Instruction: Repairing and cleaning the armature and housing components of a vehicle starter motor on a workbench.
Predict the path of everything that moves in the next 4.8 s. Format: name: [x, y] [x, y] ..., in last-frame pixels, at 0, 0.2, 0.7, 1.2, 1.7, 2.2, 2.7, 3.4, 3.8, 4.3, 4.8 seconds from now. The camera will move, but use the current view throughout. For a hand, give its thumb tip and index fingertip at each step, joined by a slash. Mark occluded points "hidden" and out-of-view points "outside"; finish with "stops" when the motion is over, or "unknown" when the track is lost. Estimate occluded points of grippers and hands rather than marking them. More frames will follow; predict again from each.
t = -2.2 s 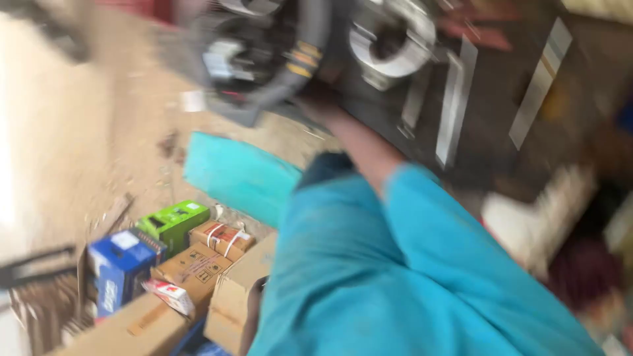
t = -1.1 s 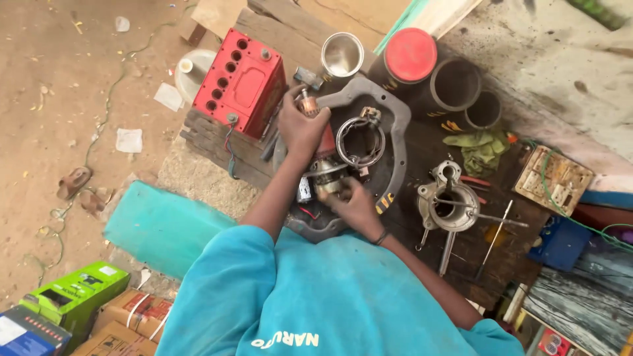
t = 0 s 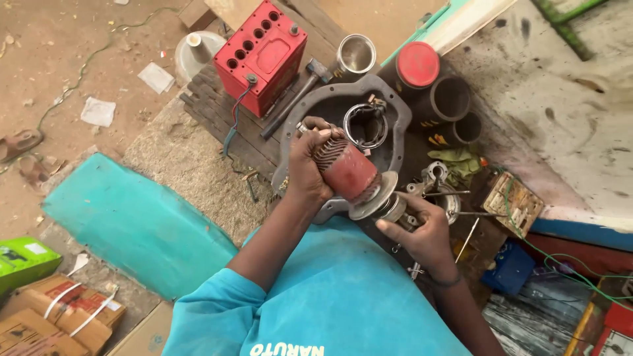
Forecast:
starter motor armature with pinion: [356, 178] [357, 189] [332, 213] [296, 211] [299, 206] [302, 202] [301, 198] [311, 196] [336, 204] [343, 201] [342, 199]
left hand: [323, 133]/[322, 126] [323, 141]/[322, 133] [280, 169]/[278, 158] [242, 177]/[238, 165] [252, 171]/[247, 161] [253, 165]/[249, 156] [257, 162]/[253, 152] [258, 158]/[256, 153] [285, 159]/[291, 156] [294, 161]/[302, 158] [292, 162]/[301, 159]
right hand: [380, 226]/[389, 196] [382, 238]/[409, 202] [359, 264]/[353, 167] [316, 259]/[323, 170] [314, 255]/[324, 171] [313, 251]/[321, 172] [312, 251]/[324, 168] [394, 226]/[407, 158] [323, 255]/[367, 166] [325, 245]/[366, 168] [325, 242]/[362, 164]

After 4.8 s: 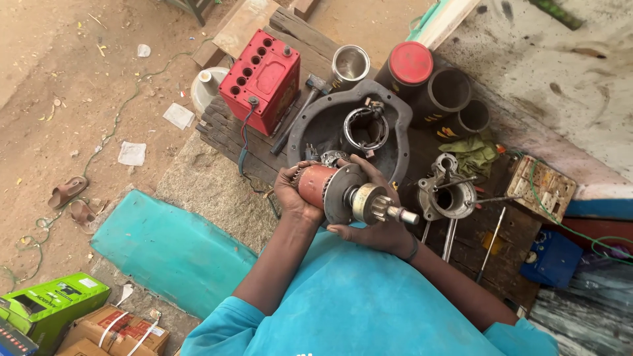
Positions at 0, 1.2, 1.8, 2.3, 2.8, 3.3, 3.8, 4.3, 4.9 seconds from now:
starter motor armature with pinion: [342, 194] [376, 210] [404, 243] [400, 241] [403, 236] [401, 229] [405, 231] [416, 238] [400, 231]
left hand: [294, 169]/[303, 165] [341, 191]/[361, 187] [372, 230]/[389, 231] [369, 225]/[389, 221] [372, 220]/[394, 218] [390, 229]/[387, 216] [395, 226]/[395, 211] [407, 253]/[400, 219] [392, 244]/[388, 221]
right hand: [329, 234]/[355, 157] [369, 238]/[392, 180] [408, 265]/[428, 218] [404, 268]/[415, 220] [405, 261]/[415, 214] [401, 257]/[414, 211] [399, 252]/[417, 212] [414, 262]/[414, 212] [395, 253]/[415, 212]

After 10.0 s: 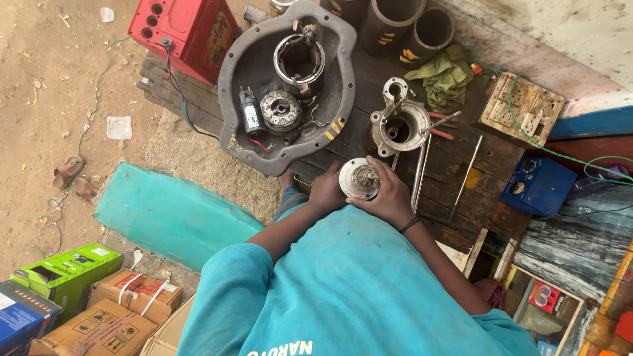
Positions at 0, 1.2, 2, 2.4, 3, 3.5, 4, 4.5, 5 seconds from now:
starter motor armature with pinion: [360, 180] [358, 179] [354, 178] [360, 181] [369, 180] [387, 171] [401, 174] [402, 177] [392, 187]
green cleaning rag: [445, 78] [445, 78] [445, 78] [445, 78] [445, 78] [445, 78] [445, 78] [452, 75] [419, 184]
left hand: [355, 190]/[352, 166] [355, 189]/[349, 168] [364, 194]/[355, 166] [367, 195]/[358, 169] [351, 182]/[354, 165] [396, 183]/[395, 154] [413, 185]/[408, 161] [412, 185]/[406, 162] [412, 203]/[415, 180]
right hand: [347, 202]/[370, 156] [345, 202]/[369, 155] [381, 184]/[370, 188] [384, 182]/[367, 187] [375, 173]/[373, 155] [404, 156]/[397, 158] [437, 123]/[446, 100] [458, 79]/[466, 71] [439, 201]/[430, 191]

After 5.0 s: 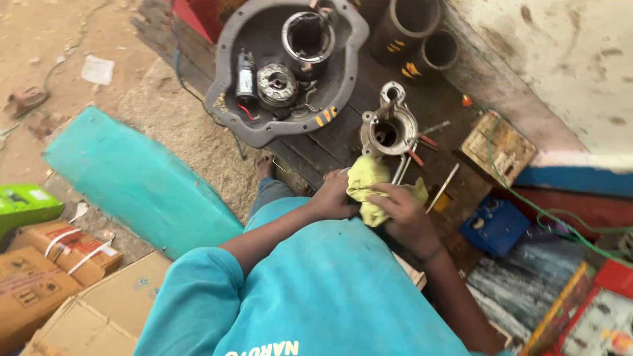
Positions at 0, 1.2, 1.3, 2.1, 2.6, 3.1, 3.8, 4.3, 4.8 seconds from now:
green cleaning rag: [372, 188] [365, 199] [365, 197] [362, 181] [358, 191] [411, 194] [355, 186] [361, 179] [354, 188]
left hand: [363, 208]/[371, 185] [352, 207]/[362, 181] [352, 208]/[361, 182] [352, 205]/[361, 180] [350, 206]/[359, 180] [351, 202]/[358, 177] stops
right hand: [386, 208]/[380, 195] [365, 210]/[365, 184] [360, 203]/[364, 184] [360, 199]/[365, 186] [360, 207]/[362, 195] [424, 186]/[416, 183] [354, 194]/[357, 181] [375, 164]/[381, 167] [347, 186]/[357, 179]

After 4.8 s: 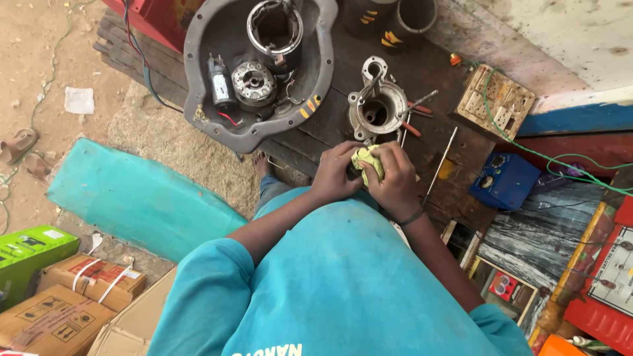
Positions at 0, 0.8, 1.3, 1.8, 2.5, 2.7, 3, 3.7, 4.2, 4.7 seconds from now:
starter motor armature with pinion: [353, 168] [362, 160] [352, 153] [346, 151] [340, 154] [336, 157] [330, 154] [334, 160] [335, 160] [345, 161]
green cleaning rag: [368, 164] [577, 94] [444, 59] stops
red-handled pliers: [413, 119] [413, 119] [413, 119] [420, 133] [430, 154] [396, 189] [348, 177] [350, 186] [354, 183] [396, 196]
left hand: [363, 175]/[364, 151] [372, 171]/[365, 147] [346, 145]/[351, 140] [335, 144]/[347, 145] [327, 144]/[344, 148] [325, 149]/[341, 150] [329, 153]/[342, 152] [329, 152]/[341, 152] [325, 145]/[340, 152] [338, 149]/[348, 153]
right hand: [360, 163]/[369, 154] outside [404, 120]/[408, 102] [399, 125]/[404, 111] [432, 148]/[423, 149] [411, 197]/[396, 188] [359, 193]/[343, 192] [374, 202]/[360, 192] [356, 199]/[345, 197] [397, 214]/[382, 196]

